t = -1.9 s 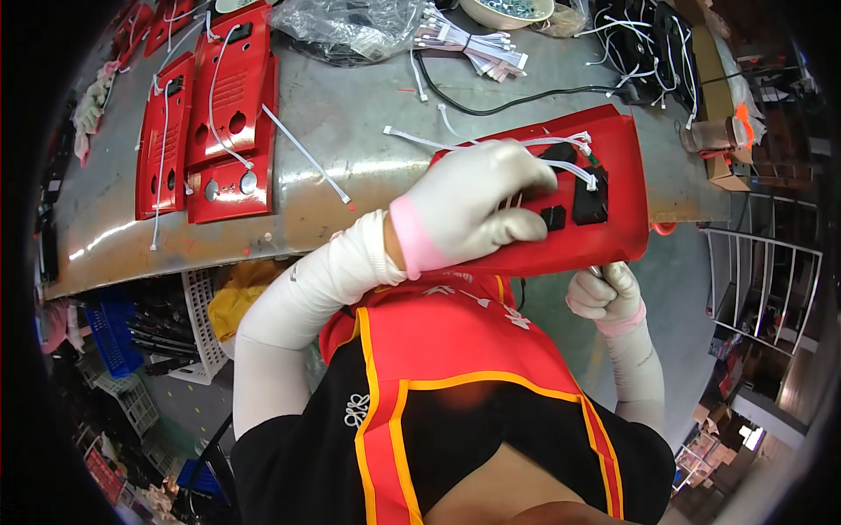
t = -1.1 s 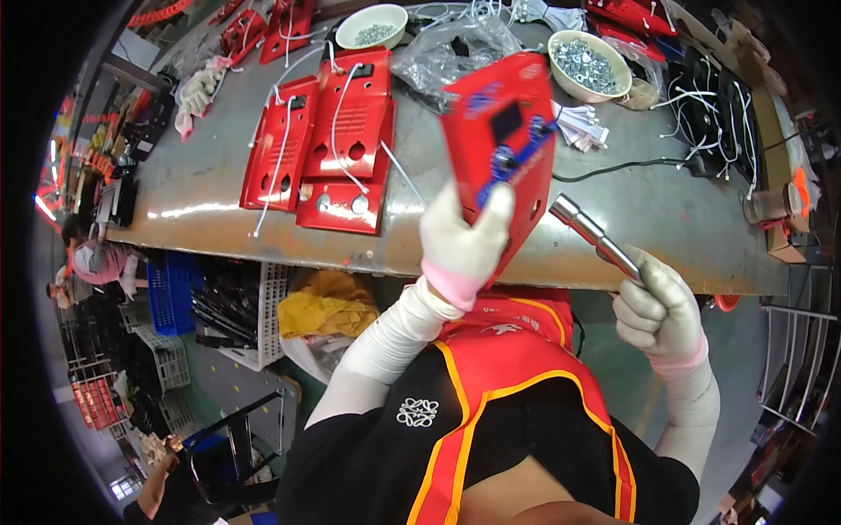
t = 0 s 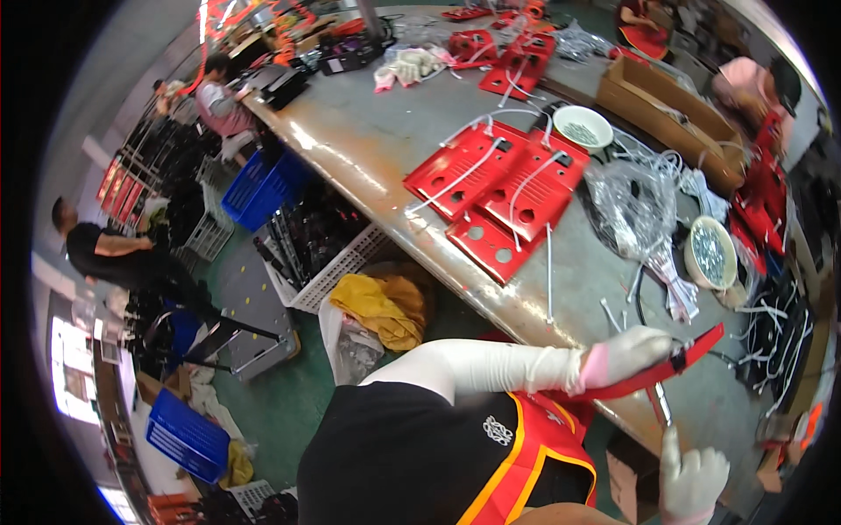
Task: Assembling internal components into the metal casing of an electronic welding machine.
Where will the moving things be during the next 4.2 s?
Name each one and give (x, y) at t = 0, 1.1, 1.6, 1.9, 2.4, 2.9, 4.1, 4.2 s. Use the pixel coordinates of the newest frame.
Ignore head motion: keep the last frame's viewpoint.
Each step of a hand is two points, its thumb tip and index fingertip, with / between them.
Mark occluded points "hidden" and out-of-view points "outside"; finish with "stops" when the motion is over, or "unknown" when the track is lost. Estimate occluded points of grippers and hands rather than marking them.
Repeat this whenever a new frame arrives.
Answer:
red metal front panel with controls and white wires: (644, 378) (591, 388) (590, 350) (592, 370) (616, 341) (598, 343) (565, 360) (563, 365)
L-shaped steel socket wrench: (665, 417) (644, 411) (616, 393) (628, 404) (692, 397) (666, 365) (601, 405) (597, 408)
left hand: (666, 356)/(655, 362) (677, 337)/(666, 355) (621, 286)/(636, 317) (647, 329)/(646, 327) (673, 293)/(675, 285) (654, 292)/(650, 293) (590, 272)/(592, 327) (586, 275)/(591, 331)
right hand: (675, 465)/(669, 424) (657, 449)/(647, 413) (625, 427)/(625, 393) (648, 425)/(633, 400) (685, 404)/(673, 396) (645, 367)/(642, 364) (610, 433)/(616, 411) (604, 437)/(610, 415)

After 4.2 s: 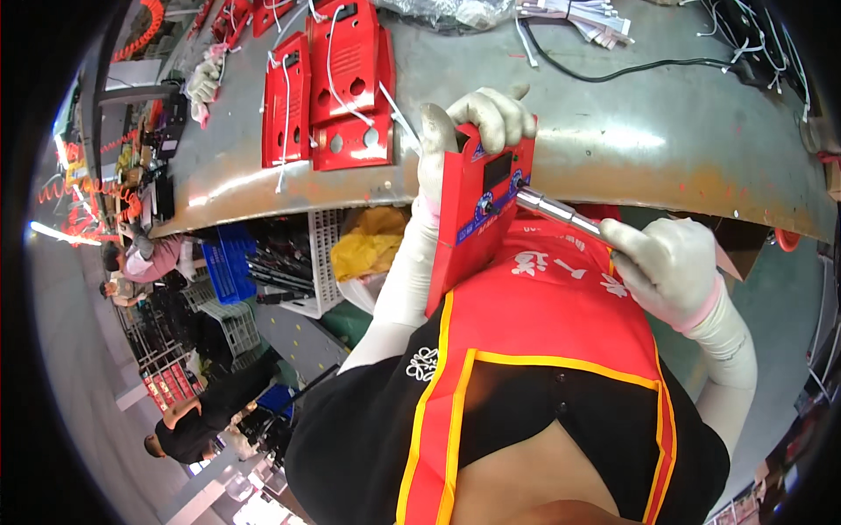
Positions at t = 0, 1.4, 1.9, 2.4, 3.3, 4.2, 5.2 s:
red metal front panel with controls and white wires: (478, 213) (493, 238) (493, 241) (474, 198) (487, 131) stops
L-shaped steel socket wrench: (585, 223) (584, 255) (579, 257) (644, 216) (665, 97) stops
left hand: (406, 98)/(487, 145) (454, 134)/(524, 182) (456, 141)/(526, 186) (435, 51)/(492, 101) (518, 111)/(477, 80) (511, 106)/(488, 103) (515, 100)/(494, 109)
right hand: (619, 253)/(605, 225) (618, 279)/(601, 253) (605, 283)/(594, 257) (679, 230)/(658, 216) (623, 109)/(621, 95) (531, 89)/(535, 84) (533, 92)/(537, 69)

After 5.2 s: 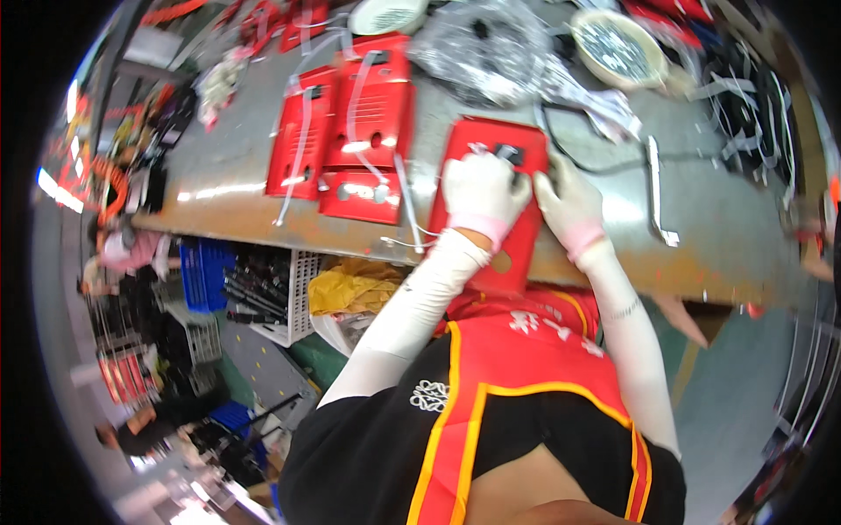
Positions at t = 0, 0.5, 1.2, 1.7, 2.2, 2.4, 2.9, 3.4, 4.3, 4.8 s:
red metal front panel with controls and white wires: (490, 206) (500, 207) (498, 217) (447, 220) (464, 262) (467, 259) (495, 279) (510, 298) stops
L-shaped steel socket wrench: (654, 194) (654, 194) (654, 194) (655, 205) (680, 208) (635, 241) (575, 296) (586, 305) (581, 316) (578, 322)
left hand: (523, 180)/(502, 186) (536, 188)/(513, 183) (556, 138)/(543, 135) (452, 101)/(482, 128) (451, 124)/(486, 167) (454, 137)/(495, 179) (503, 158)/(541, 206) (510, 181)/(557, 231) (516, 191)/(559, 241) (522, 192)/(555, 235)
right hand: (541, 177)/(548, 154) (551, 178)/(558, 153) (549, 190)/(556, 158) (651, 230)/(666, 208) (685, 219)/(679, 209) (651, 263)/(643, 242) (609, 330)/(601, 304) (613, 326)/(604, 304) (600, 345)/(594, 312) (610, 356)/(601, 325)

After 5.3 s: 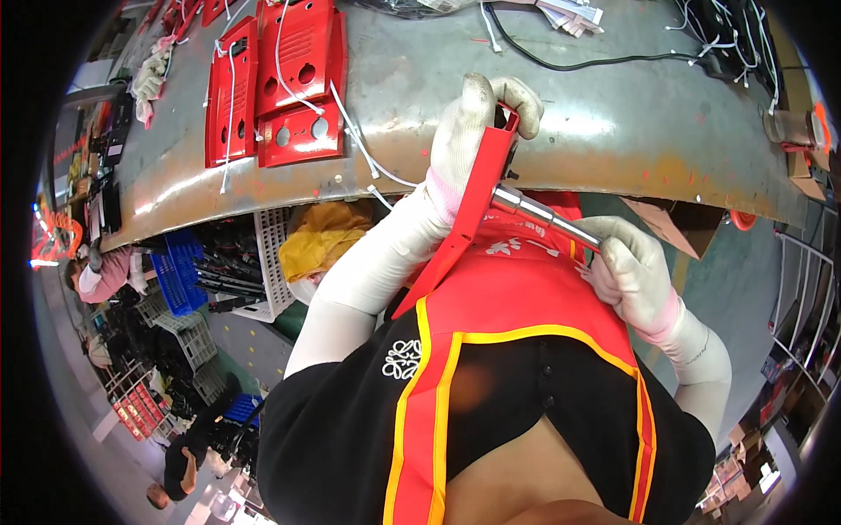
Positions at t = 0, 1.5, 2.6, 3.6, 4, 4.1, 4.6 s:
red metal front panel with controls and white wires: (472, 210) (480, 219) (469, 219) (458, 213) (464, 218) (464, 217) (407, 171)
L-shaped steel socket wrench: (559, 222) (561, 234) (558, 233) (559, 235) (552, 237) (552, 237) (637, 145)
left hand: (466, 72)/(523, 132) (466, 94)/(539, 144) (479, 95)/(528, 139) (451, 82)/(520, 137) (463, 99)/(523, 150) (462, 103)/(522, 152) outside/(430, 38)
right hand: (604, 243)/(575, 229) (598, 274)/(584, 235) (592, 267)/(580, 235) (599, 273)/(586, 235) (579, 274)/(569, 240) (583, 268)/(576, 241) (660, 175)/(652, 153)

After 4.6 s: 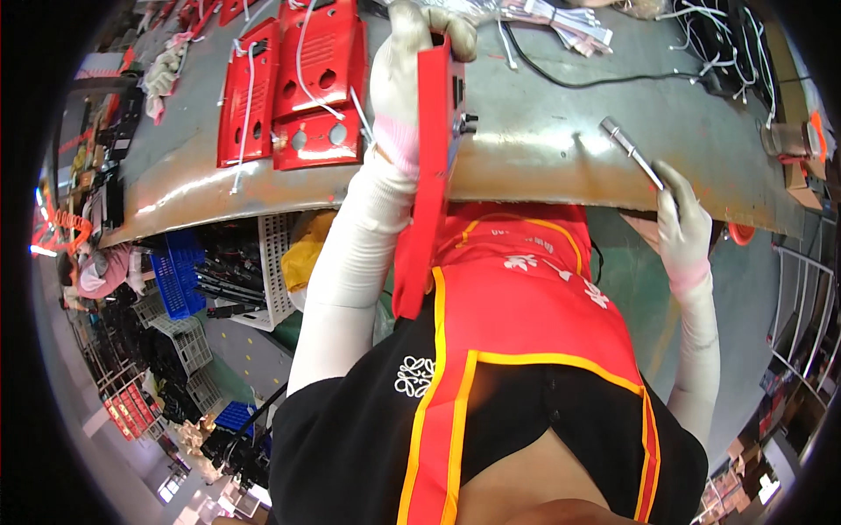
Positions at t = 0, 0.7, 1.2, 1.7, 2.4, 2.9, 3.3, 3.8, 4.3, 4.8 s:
red metal front panel with controls and white wires: (432, 177) (474, 138) (466, 133) (467, 133) (473, 130) (478, 133) (472, 131) (488, 155) (485, 148) (483, 150)
L-shaped steel socket wrench: (641, 161) (629, 106) (629, 106) (629, 106) (629, 106) (623, 122) (624, 122) (630, 115) stops
left hand: (403, 7)/(460, 53) (498, 42)/(493, 38) (502, 118)/(481, 108) (499, 111)/(479, 113) (479, 125)/(470, 118) (478, 121)/(478, 74) (494, 110)/(491, 33) (498, 110)/(501, 48) (498, 78)/(512, 47) (503, 76)/(516, 54)
right hand: (663, 189)/(655, 169) (564, 101)/(559, 92) (522, 96)/(523, 91) (523, 96)/(525, 90) (559, 111)/(560, 94) (617, 139)/(630, 132) (617, 137)/(627, 130) (510, 152)/(530, 133) (506, 124)/(521, 116) (511, 126)/(520, 116)

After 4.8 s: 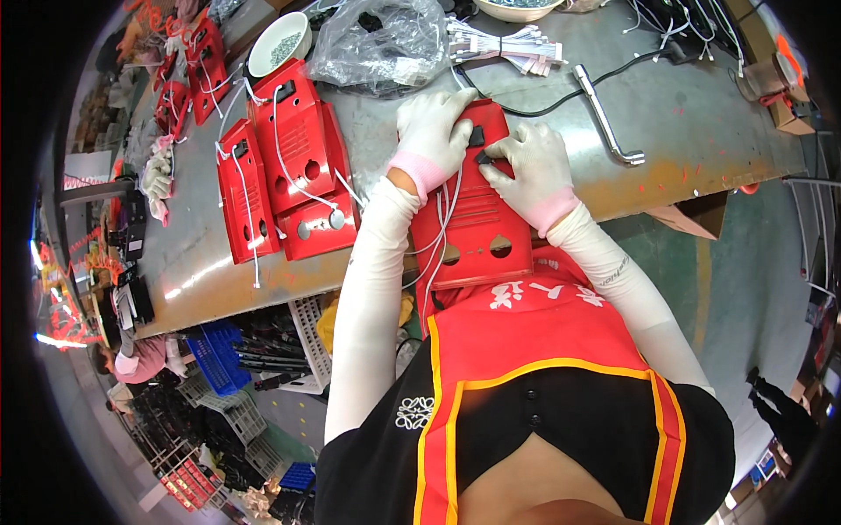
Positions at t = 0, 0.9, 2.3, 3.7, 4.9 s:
red metal front panel with controls and white wires: (470, 199) (404, 235) (472, 272) (468, 279) (458, 280)
L-shaped steel socket wrench: (602, 119) (606, 124) (557, 246) (559, 252) (545, 262)
left hand: (468, 122)/(474, 95) (295, 124)/(360, 148) (419, 142)/(482, 184) (412, 149)/(483, 195) (411, 160)/(482, 204)
right hand: (490, 169)/(496, 156) (583, 156)/(597, 117) (609, 256)/(583, 264) (605, 271)/(580, 245) (592, 286)/(569, 258)

